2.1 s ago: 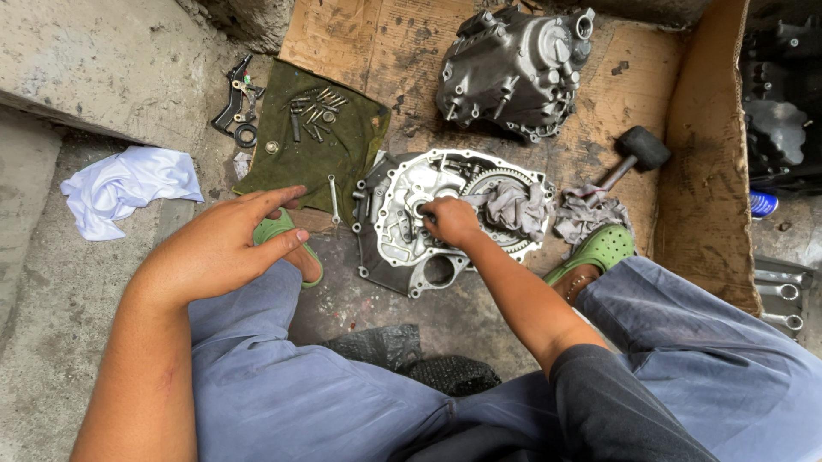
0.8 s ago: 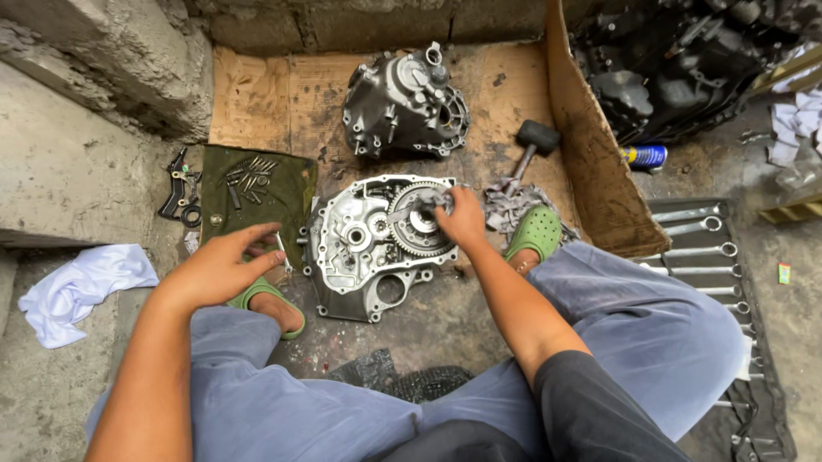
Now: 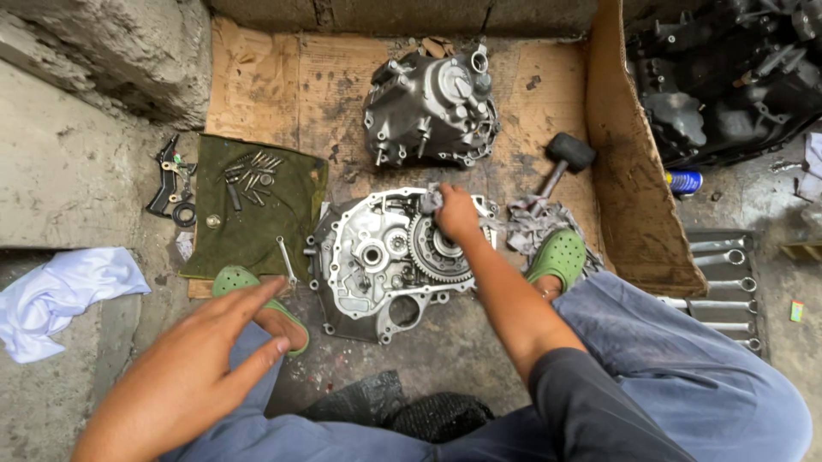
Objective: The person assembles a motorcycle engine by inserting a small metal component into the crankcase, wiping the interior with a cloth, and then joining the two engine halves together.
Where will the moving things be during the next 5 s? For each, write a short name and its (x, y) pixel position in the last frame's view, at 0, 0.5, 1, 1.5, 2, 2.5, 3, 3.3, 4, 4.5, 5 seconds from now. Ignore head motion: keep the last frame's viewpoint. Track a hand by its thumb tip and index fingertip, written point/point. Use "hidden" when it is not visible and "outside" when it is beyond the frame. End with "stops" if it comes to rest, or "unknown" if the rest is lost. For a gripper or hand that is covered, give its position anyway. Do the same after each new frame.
small grey wiping rag: (432, 201) (465, 197) (486, 225) (438, 247) (453, 229) (410, 271) (400, 304) (322, 276) (482, 199) (646, 118) hidden
left hand: (273, 347)/(272, 273) (257, 352)/(251, 285) (261, 356)/(260, 285) (274, 365)/(269, 296) (275, 374)/(274, 298) (249, 388)/(253, 316) (210, 415)/(209, 339) (212, 416)/(202, 341) (188, 355)/(168, 299) (194, 339)/(181, 303) (259, 279)/(245, 243)
right hand: (437, 201)/(439, 182) (466, 204)/(470, 187) (482, 229)/(489, 213) (445, 248)/(442, 227) (453, 241)/(460, 222) (417, 278)/(418, 255) (399, 309)/(395, 290) (333, 299)/(320, 283) (309, 292)/(314, 285) (660, 157)/(664, 128) (597, 385)/(603, 371)

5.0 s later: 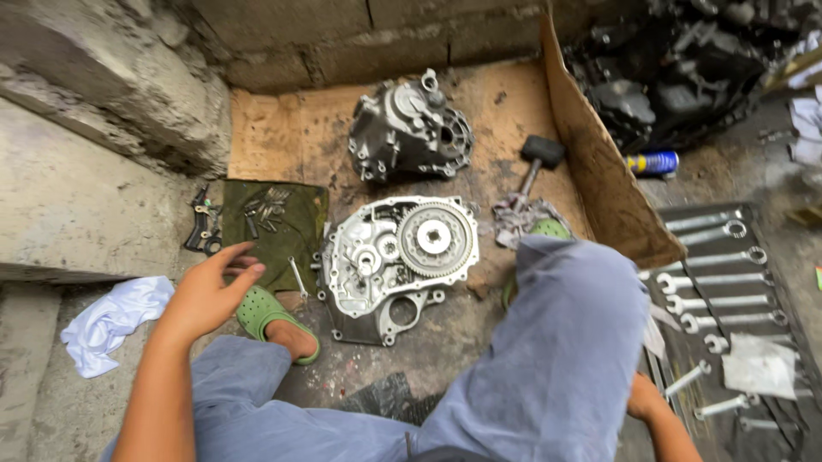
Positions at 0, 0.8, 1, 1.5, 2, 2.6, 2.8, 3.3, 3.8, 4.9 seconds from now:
domed grey metal engine case half: (408, 132) (408, 132) (408, 132) (413, 141) (408, 153) (401, 144) (396, 146) (395, 150) (381, 157) (374, 217)
left hand: (258, 272)/(249, 248) (357, 173)/(360, 185) (372, 160)/(367, 181) (387, 148)/(360, 177) (371, 171)/(367, 190) (326, 142)/(338, 176) (309, 138)/(333, 160) (318, 149)/(342, 155) (279, 180)/(310, 170) (284, 238)/(299, 238)
right hand: (605, 372)/(613, 359) (499, 145)/(503, 132) (476, 153)/(489, 132) (448, 156)/(457, 127) (451, 163)/(460, 132) (444, 162)/(460, 131) (442, 159)/(460, 131) (442, 160)/(460, 132) (441, 154)/(459, 118) (436, 199)/(453, 161)

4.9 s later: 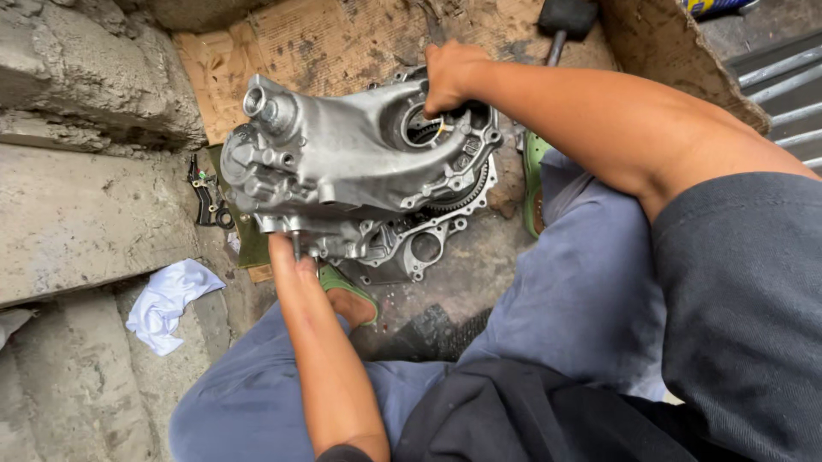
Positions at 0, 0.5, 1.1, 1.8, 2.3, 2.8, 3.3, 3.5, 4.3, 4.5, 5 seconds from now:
domed grey metal engine case half: (360, 160) (394, 179) (456, 153) (465, 159) (472, 147) (471, 159) (470, 165) (472, 166) (471, 161) (468, 163) (460, 171)
left hand: (276, 201)/(291, 197) (293, 215)/(318, 202) (355, 180)/(388, 190) (361, 185)/(389, 186) (389, 196)/(399, 188) (395, 213)/(388, 198) (395, 205)/(392, 205) (390, 203)/(382, 202) (388, 194)/(384, 198) (388, 196)/(384, 197) (381, 199)/(382, 194)
right hand: (427, 117)/(440, 60) (468, 149)/(485, 98) (529, 138)/(542, 88) (531, 137)/(527, 89) (548, 125)/(550, 103) (531, 133)/(528, 93) (529, 138)/(528, 90) (532, 141)/(534, 88) (523, 127)/(527, 89) (527, 139)/(527, 93) (517, 142)/(515, 88)

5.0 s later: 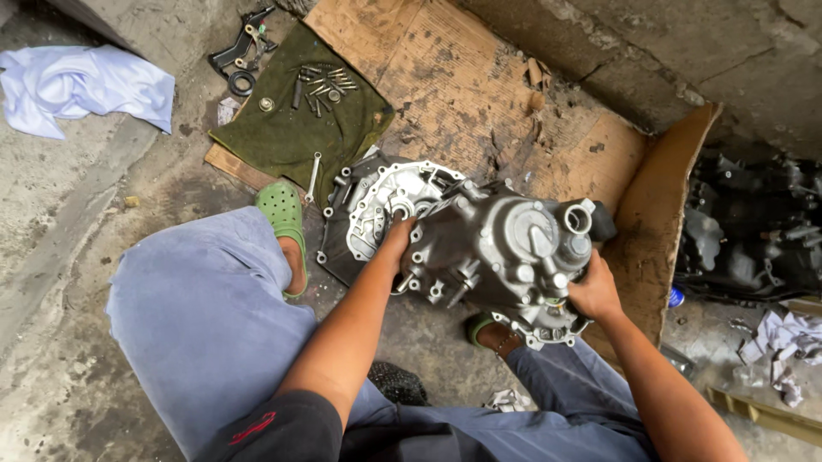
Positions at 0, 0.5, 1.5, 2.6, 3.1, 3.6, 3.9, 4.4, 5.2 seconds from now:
domed grey metal engine case half: (498, 257) (499, 264) (508, 252) (513, 252) (506, 253) (492, 249) (480, 247) (487, 244) (411, 162)
left hand: (416, 213)/(408, 206) (419, 211)/(407, 204) (419, 208)/(432, 217) (422, 209)/(430, 216) (434, 191)/(434, 206) (420, 175)/(426, 189) (401, 182)/(421, 196) (401, 166)/(429, 173) (305, 104)/(337, 120)
right hand: (550, 277)/(574, 243) (544, 282)/(575, 245) (556, 276)/(572, 245) (552, 277)/(569, 256) (550, 271)/(565, 244) (551, 275)/(577, 238) (576, 257)/(575, 252) (590, 244)/(584, 251) (542, 137)/(536, 158)

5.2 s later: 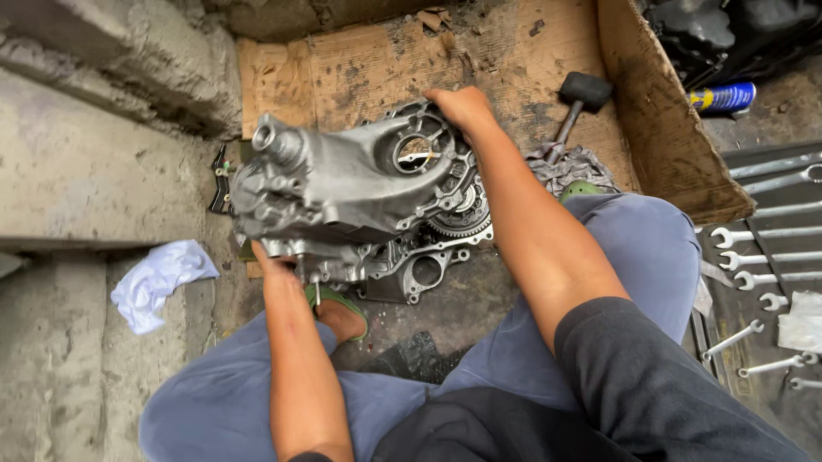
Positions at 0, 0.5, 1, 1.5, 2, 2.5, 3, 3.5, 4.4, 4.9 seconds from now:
domed grey metal engine case half: (352, 189) (345, 193) (355, 182) (363, 182) (390, 200) (409, 213) stops
left hand: (253, 210)/(287, 201) (265, 208)/(297, 202) (273, 185)/(301, 181) (283, 190)/(307, 186) (298, 207)/(318, 201) (314, 204)/(331, 198) (322, 208)/(336, 203) (325, 213)/(340, 206) (320, 195)/(332, 200) (320, 210)/(332, 219)
right hand: (426, 89)/(447, 104) (432, 87)/(456, 107) (442, 87)/(462, 109) (453, 98)/(466, 119) (470, 121)/(479, 133) (489, 139)/(491, 145) (493, 151)/(488, 160) (486, 144)/(482, 152) (482, 149)/(484, 163) (472, 141)/(493, 154)

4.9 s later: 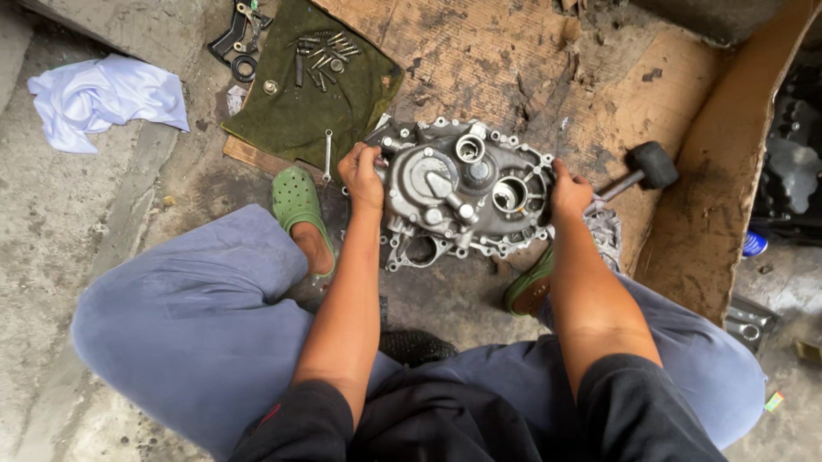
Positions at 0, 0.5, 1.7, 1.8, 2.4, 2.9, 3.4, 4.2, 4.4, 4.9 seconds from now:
left hand: (377, 133)/(381, 149) (380, 134)/(386, 148) (374, 138)/(379, 154) (376, 137)/(378, 155) (382, 130)/(385, 146) (381, 129)/(378, 152) (362, 142)/(379, 153) stops
right hand: (556, 149)/(560, 171) (556, 158)/(557, 180) (477, 138)/(475, 117) (479, 138)/(480, 117) (477, 145)/(481, 122) (476, 151)/(467, 126) (554, 160)/(566, 166) (547, 156)/(558, 161) (547, 147)/(554, 152) (550, 156)/(556, 164)

